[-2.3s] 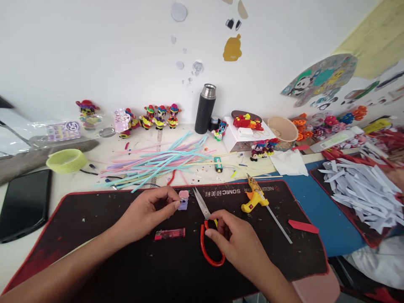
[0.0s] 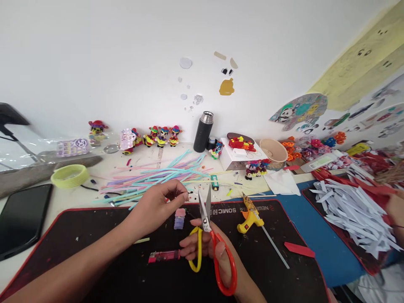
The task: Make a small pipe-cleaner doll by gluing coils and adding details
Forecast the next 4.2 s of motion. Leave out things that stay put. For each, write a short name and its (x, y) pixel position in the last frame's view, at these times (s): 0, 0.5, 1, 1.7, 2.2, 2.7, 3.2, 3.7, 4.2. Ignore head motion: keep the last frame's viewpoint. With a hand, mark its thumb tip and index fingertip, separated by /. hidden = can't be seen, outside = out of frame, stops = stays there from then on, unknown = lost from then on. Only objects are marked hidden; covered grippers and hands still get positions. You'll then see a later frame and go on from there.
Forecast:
red and yellow handled scissors: (208, 233) (198, 233) (199, 233) (198, 232) (200, 233) (208, 230) (208, 228) (209, 228) (220, 230)
left hand: (188, 194)/(185, 200) (186, 200)/(184, 205) (187, 201)/(185, 207) (188, 203)/(186, 208) (187, 205)/(187, 209) (198, 203)/(198, 206) (201, 203)/(201, 205) (204, 203)/(204, 205) (183, 199)/(183, 204)
right hand: (221, 243)/(191, 224) (189, 233)/(183, 228) (189, 232)/(184, 230) (188, 231)/(185, 231) (189, 231)/(188, 237) (200, 229)/(198, 231) (202, 229)/(199, 229) (201, 226)/(199, 229) (218, 226)/(210, 229)

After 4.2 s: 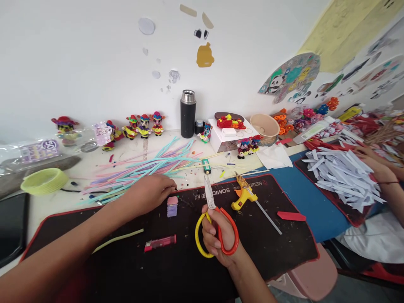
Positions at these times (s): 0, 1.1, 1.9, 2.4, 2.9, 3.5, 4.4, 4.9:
left hand: (173, 187)/(174, 192) (197, 191)/(198, 194) (182, 179)/(179, 183) (182, 183)/(182, 187) (182, 183)/(183, 186) (177, 185)/(176, 189) (181, 182)/(182, 186) (184, 183)/(184, 186)

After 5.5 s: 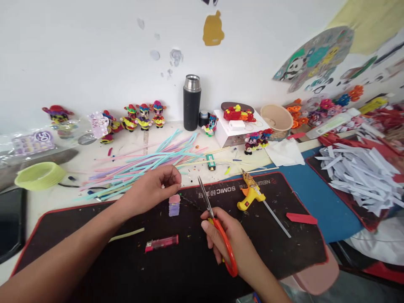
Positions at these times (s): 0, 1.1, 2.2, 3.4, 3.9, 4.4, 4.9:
red and yellow handled scissors: (213, 221) (218, 227) (208, 231) stops
short black pipe cleaner: (189, 202) (189, 209) (192, 211) (193, 212) stops
left hand: (184, 186)/(178, 187) (190, 200)/(188, 193) (197, 210)/(192, 199) (198, 211)/(192, 215) stops
right hand: (201, 220)/(200, 222) (222, 241)/(217, 220) (197, 212)/(193, 207) (198, 213)/(195, 211) (197, 215)/(194, 216) (197, 214)/(195, 218) (196, 216)/(195, 215)

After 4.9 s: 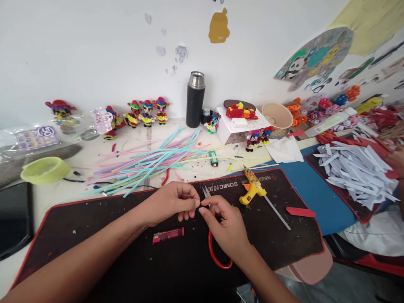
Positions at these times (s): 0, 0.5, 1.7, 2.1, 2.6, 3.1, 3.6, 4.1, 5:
right hand: (202, 208)/(201, 207) (204, 206)/(203, 212) (202, 207)/(203, 216) (205, 206)/(205, 207) (204, 206)/(201, 205) (206, 206)/(203, 206) (205, 206)/(203, 207) (206, 206)/(203, 207) (206, 208)/(203, 210)

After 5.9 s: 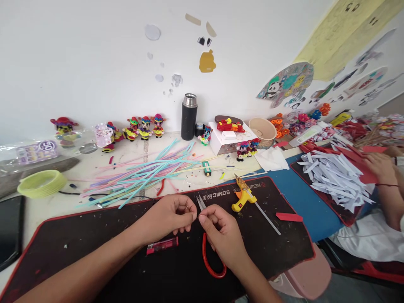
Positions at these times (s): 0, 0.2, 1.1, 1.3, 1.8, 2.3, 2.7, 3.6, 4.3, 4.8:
left hand: (199, 220)/(194, 219) (197, 221)/(195, 219) (203, 218)/(199, 220) (203, 219)/(199, 221) (201, 218)/(197, 219) (202, 217)/(198, 220) (205, 218)/(200, 220) (204, 214)/(199, 218) stops

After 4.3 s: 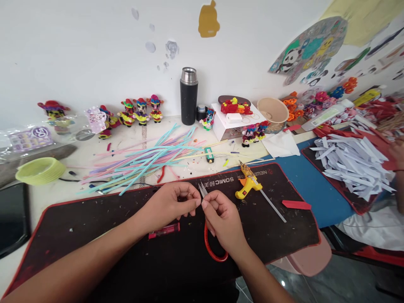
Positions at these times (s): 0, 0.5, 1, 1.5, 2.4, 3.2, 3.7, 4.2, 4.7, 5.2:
left hand: (204, 202)/(200, 205) (202, 203)/(198, 205) (205, 207)/(200, 207) (200, 204)/(199, 208) (195, 206)/(197, 206) (202, 205)/(200, 207) (200, 206)/(198, 207) (202, 200)/(195, 202) (201, 202)/(194, 204) (196, 196)/(189, 198)
right hand: (200, 200)/(204, 207) (199, 201)/(202, 208) (202, 202)/(205, 210) (202, 202)/(203, 208) (203, 201)/(202, 207) (203, 198)/(206, 207) (202, 200)/(203, 207) (208, 198)/(205, 203) (207, 201)/(207, 210) (209, 201)/(210, 214)

